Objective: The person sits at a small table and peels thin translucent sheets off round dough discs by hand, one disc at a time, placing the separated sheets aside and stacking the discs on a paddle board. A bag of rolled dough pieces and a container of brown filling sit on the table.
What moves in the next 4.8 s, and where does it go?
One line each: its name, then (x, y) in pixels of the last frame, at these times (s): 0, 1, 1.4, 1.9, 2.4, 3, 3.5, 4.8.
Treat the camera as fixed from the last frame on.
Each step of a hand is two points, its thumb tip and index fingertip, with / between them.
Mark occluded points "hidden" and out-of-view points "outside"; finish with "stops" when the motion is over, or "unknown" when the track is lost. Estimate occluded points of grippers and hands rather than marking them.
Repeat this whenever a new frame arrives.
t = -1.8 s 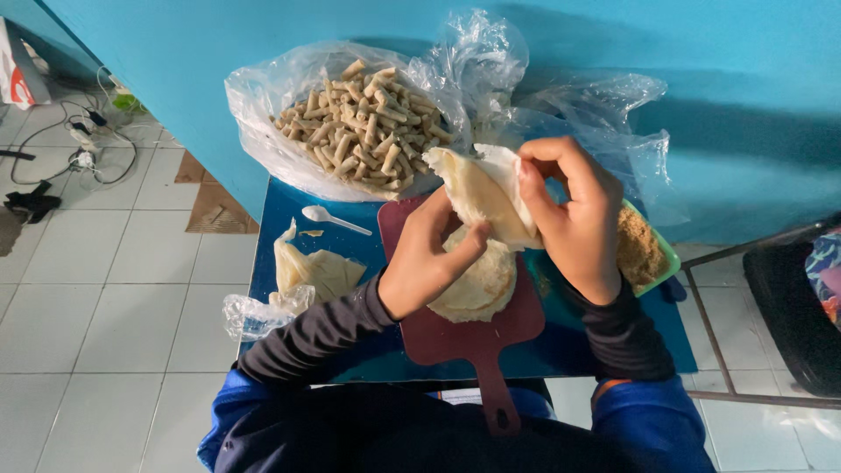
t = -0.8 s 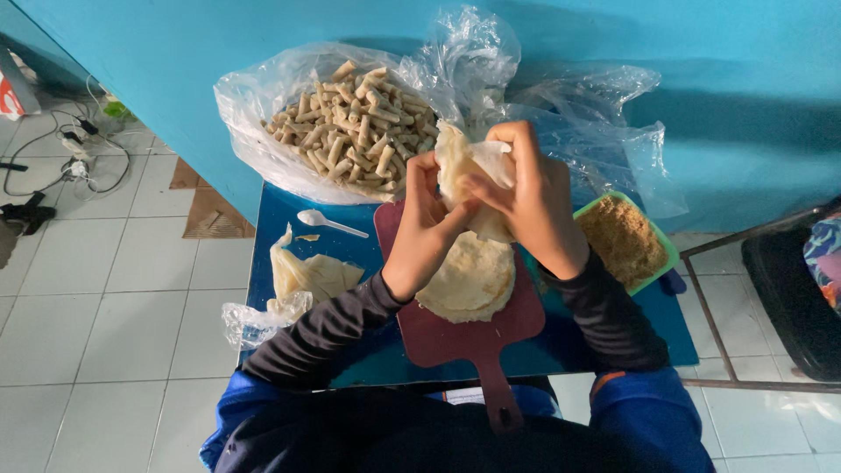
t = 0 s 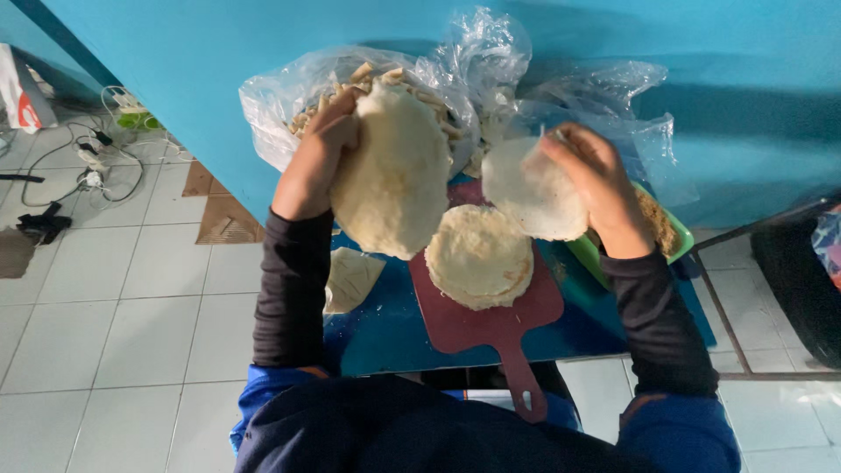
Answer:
stack of round dough wrappers: (390, 171) (381, 184) (407, 195) (438, 219) (451, 227) (454, 239) (456, 249) (461, 243)
thin translucent dough sheet: (532, 188) (460, 241) (474, 233) stops
left hand: (353, 126)/(371, 114) (353, 165)/(358, 149) (382, 190)/(379, 167) (445, 249)/(413, 195) (437, 246)/(429, 187) (471, 261)/(424, 216) (464, 267)/(425, 226) (455, 267)/(444, 211)
right hand: (551, 148)/(545, 145) (456, 259)/(457, 251) (473, 213)/(466, 196) (459, 253)/(451, 223) (502, 246)/(471, 207) (495, 266)/(466, 220) (502, 265)/(496, 251) (483, 291)/(479, 254)

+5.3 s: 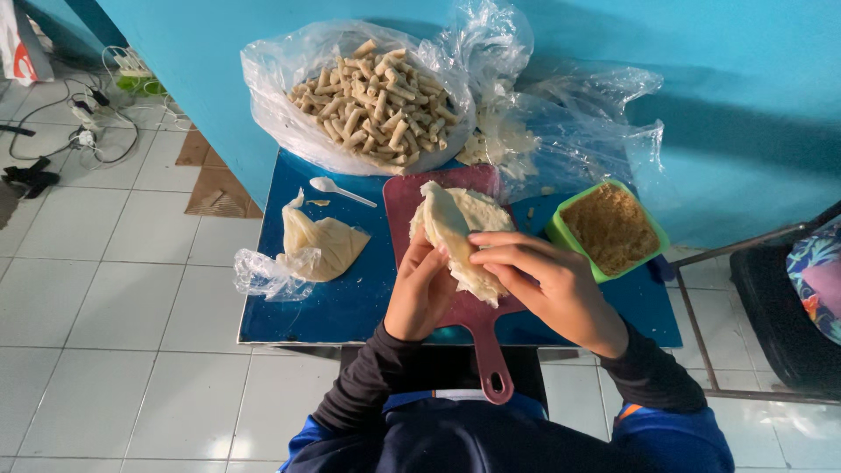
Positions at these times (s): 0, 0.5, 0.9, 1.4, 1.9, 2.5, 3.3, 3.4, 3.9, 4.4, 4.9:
stack of round dough wrappers: (456, 244) (455, 236) (453, 232) (451, 241) (464, 248) (439, 240) (439, 235) (447, 243) (438, 235) (451, 247) (448, 230)
left hand: (442, 248)/(450, 217) (436, 242)/(446, 202) (476, 273)/(440, 216) (477, 276)/(449, 238) (468, 268)/(451, 232) (457, 271)/(432, 243) (457, 268)/(434, 237) (459, 269)/(440, 240) (452, 263)/(437, 241) (439, 271)/(433, 208) (445, 263)/(438, 211)
right hand: (484, 269)/(474, 253) (502, 255)/(476, 221) (495, 262)/(470, 224) (492, 273)/(490, 255) (496, 253)/(490, 240) (480, 251)/(481, 237) (461, 260)/(467, 238) (462, 249)/(468, 238) (455, 238)/(460, 221) (474, 208)/(481, 203) (456, 201)/(462, 194)

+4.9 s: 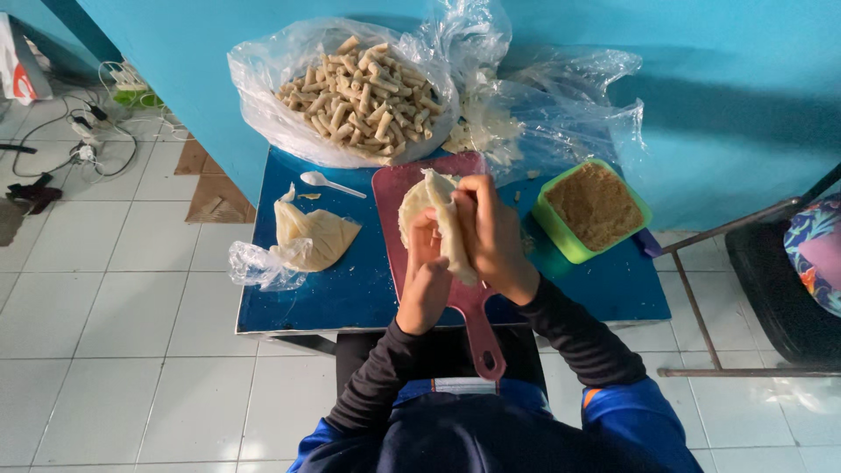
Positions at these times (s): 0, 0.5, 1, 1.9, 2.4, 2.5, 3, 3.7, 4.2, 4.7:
stack of round dough wrappers: (447, 227) (438, 224) (437, 225) (318, 247) (316, 252) (324, 253) (367, 247) (426, 229) (444, 244) (461, 265)
thin translucent dough sheet: (452, 214) (437, 192) (449, 185) (522, 168) (457, 219) (461, 221) (467, 231) stops
thin translucent dough sheet: hidden hidden hidden hidden hidden hidden hidden hidden (459, 241) (469, 223)
left hand: (446, 260)/(436, 209) (409, 230)/(431, 209) (403, 231)/(422, 203) (265, 282)/(270, 244) (266, 287)/(269, 250) (272, 285)/(277, 250) (319, 273)/(337, 241) (423, 286)/(418, 230) (434, 265)/(427, 231) (431, 255)/(437, 234)
right hand: (453, 198)/(459, 191) (424, 223)/(446, 204) (462, 164)/(476, 163) (522, 136)/(520, 137) (446, 230)/(451, 218) (448, 250)/(451, 237) (459, 269)/(458, 257) (451, 281)/(451, 267) (478, 235)/(475, 234) (477, 208)/(471, 201)

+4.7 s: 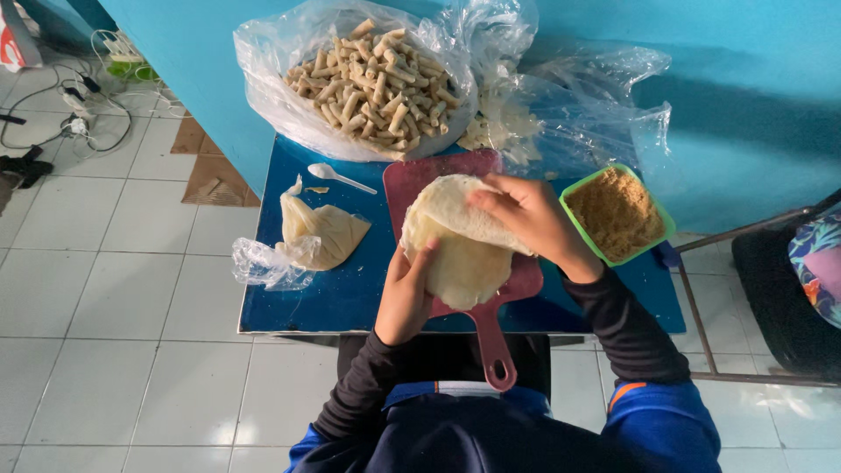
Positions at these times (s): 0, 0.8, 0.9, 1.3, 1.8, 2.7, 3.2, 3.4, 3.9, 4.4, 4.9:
stack of round dough wrappers: (460, 255) (354, 245) (359, 246) (365, 234) (414, 229) (434, 230) (448, 231) (446, 233) (448, 227) (449, 234) (450, 220)
thin translucent dough sheet: (470, 213) (513, 148) (465, 209) (464, 223) (479, 214) stops
left hand: (430, 244)/(437, 222) (347, 276)/(323, 248) (349, 274)/(328, 248) (328, 254)/(337, 230) (387, 276)/(404, 224) (448, 287)/(429, 224) (444, 278)/(441, 228) (443, 275)/(442, 235) (446, 281)/(441, 232) (443, 274)/(437, 230) (435, 247)/(451, 225)
right hand: (479, 198)/(473, 190) (517, 138)/(511, 135) (468, 211)/(470, 197) (469, 255)/(469, 246) (454, 280)/(450, 252) (458, 274)/(460, 264) (460, 260)/(459, 252) (456, 259)/(457, 250) (448, 268)/(457, 251) (469, 241)/(471, 228) (455, 247)/(452, 226)

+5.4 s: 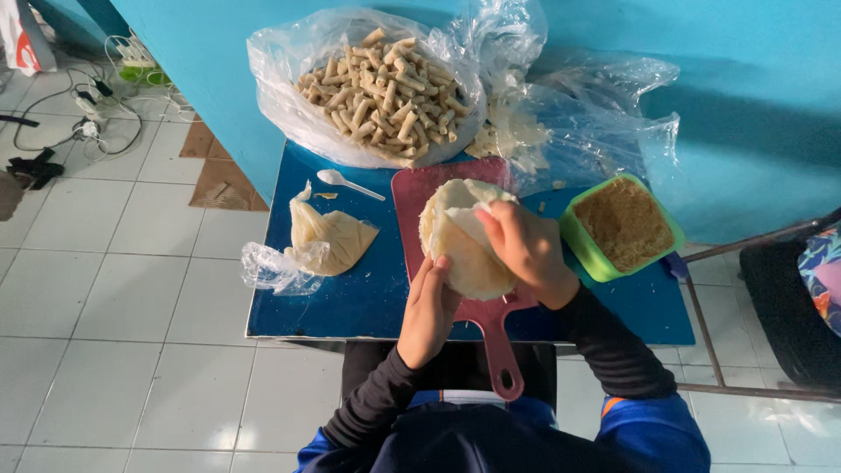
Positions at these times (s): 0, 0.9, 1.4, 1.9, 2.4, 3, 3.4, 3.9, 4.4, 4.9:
stack of round dough wrappers: (469, 250) (467, 256) (454, 269) (371, 253) (363, 255) (368, 258) (360, 259) (394, 243) (427, 238) (418, 233)
thin translucent dough sheet: (470, 219) (473, 217) (513, 216) (549, 206) (472, 232) (473, 233) (479, 226) stops
left hand: (439, 260)/(457, 240) (446, 267)/(450, 242) (419, 266)/(431, 245) (348, 277)/(337, 250) (320, 268)/(327, 249) (337, 277)/(328, 251) (325, 272)/(319, 249) (348, 276)/(362, 240) (418, 302)/(422, 238) (430, 293)/(420, 234)
right hand: (480, 214)/(493, 208) (478, 220)/(489, 208) (528, 169)/(546, 164) (536, 169)/(544, 169) (457, 261)/(459, 239) (473, 202)/(466, 195) (457, 199)/(463, 194) (463, 179)/(460, 162) (450, 307)/(451, 281) (450, 298)/(449, 281)

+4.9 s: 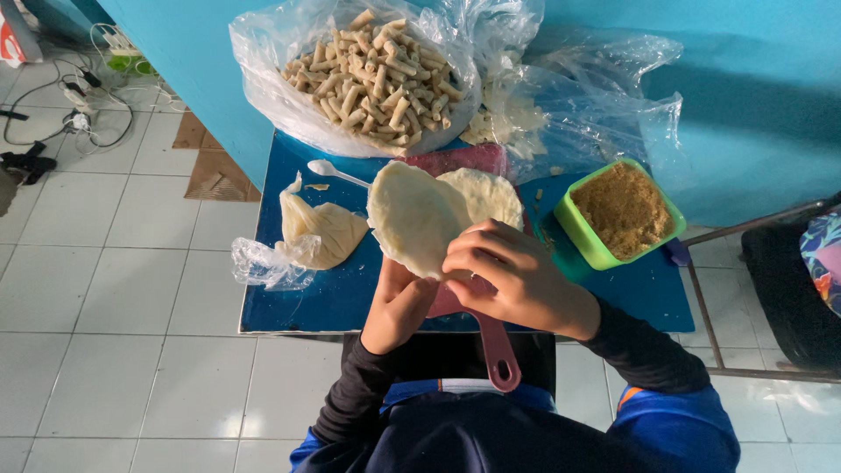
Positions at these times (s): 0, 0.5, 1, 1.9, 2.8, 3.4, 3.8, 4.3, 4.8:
stack of round dough wrappers: (418, 221) (422, 218) (429, 216) (454, 230) (459, 237) (474, 242) (469, 241) (469, 228) (485, 247)
thin translucent dough sheet: hidden hidden hidden (457, 247) (467, 258) (482, 241) (477, 236) (479, 226) (486, 246)
left hand: (431, 280)/(420, 221) (438, 280)/(421, 215) (442, 286)/(423, 216) (445, 271)/(427, 220) (431, 255)/(448, 232) (463, 266)/(463, 235) (453, 252)/(452, 219) (462, 263)/(449, 251) (479, 278)/(470, 230)
right hand: (451, 285)/(449, 269) (454, 282)/(455, 266) (455, 278)/(457, 267) (461, 263)/(471, 250) (478, 251)/(468, 237) (477, 245)/(489, 238) (486, 254)/(478, 225) (482, 243)/(485, 234) (479, 241)/(488, 241)

